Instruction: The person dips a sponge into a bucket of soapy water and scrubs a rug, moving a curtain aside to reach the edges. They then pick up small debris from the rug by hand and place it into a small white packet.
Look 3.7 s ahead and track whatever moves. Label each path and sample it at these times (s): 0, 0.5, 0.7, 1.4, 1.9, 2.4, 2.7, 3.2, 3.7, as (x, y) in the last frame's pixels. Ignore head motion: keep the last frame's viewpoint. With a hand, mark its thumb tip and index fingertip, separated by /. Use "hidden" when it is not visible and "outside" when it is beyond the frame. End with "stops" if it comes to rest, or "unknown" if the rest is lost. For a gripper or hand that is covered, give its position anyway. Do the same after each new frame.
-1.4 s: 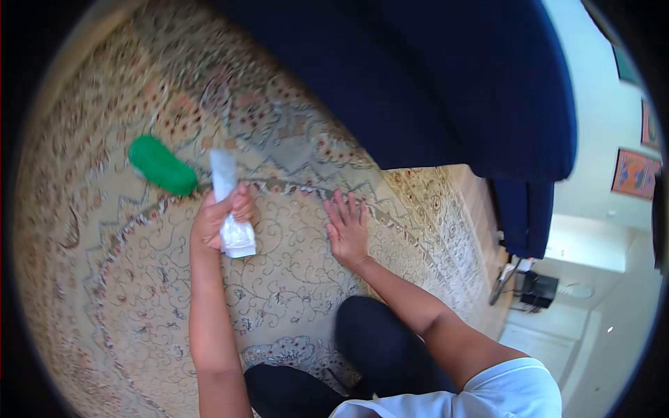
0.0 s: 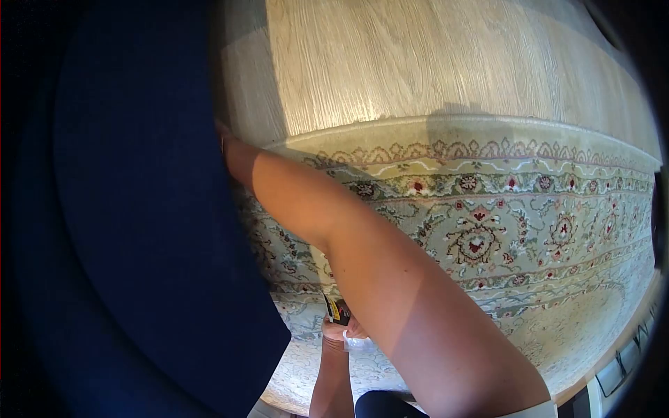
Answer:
small white packet: (346, 323) (349, 327) (347, 329) (342, 331) (358, 345) outside hidden hidden hidden
left hand: (340, 327)/(345, 329) (340, 324)/(345, 327) (341, 324)/(343, 323) (338, 322)/(342, 322) (354, 336)/(360, 322) outside unknown
right hand: (203, 148)/(185, 130) (294, 102)/(275, 78) (399, 71)/(389, 57) (271, 133)/(267, 139) (332, 269)/(327, 269) outside unknown

